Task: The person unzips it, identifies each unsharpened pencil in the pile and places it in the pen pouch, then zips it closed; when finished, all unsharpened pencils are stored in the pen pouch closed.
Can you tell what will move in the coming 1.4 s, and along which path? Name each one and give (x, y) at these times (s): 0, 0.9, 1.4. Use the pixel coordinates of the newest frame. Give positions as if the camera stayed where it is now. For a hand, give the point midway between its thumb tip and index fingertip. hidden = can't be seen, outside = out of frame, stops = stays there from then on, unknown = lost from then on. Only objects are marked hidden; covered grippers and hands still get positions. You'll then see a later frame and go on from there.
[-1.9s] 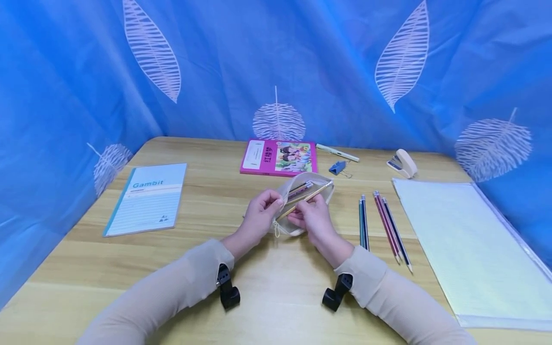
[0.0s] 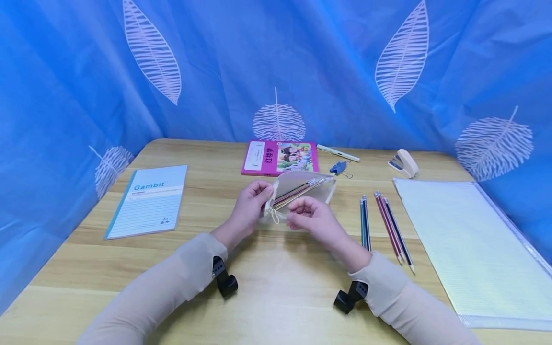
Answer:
left hand: (273, 189) (272, 191) (273, 210)
right hand: (289, 214) (274, 211) (276, 207)

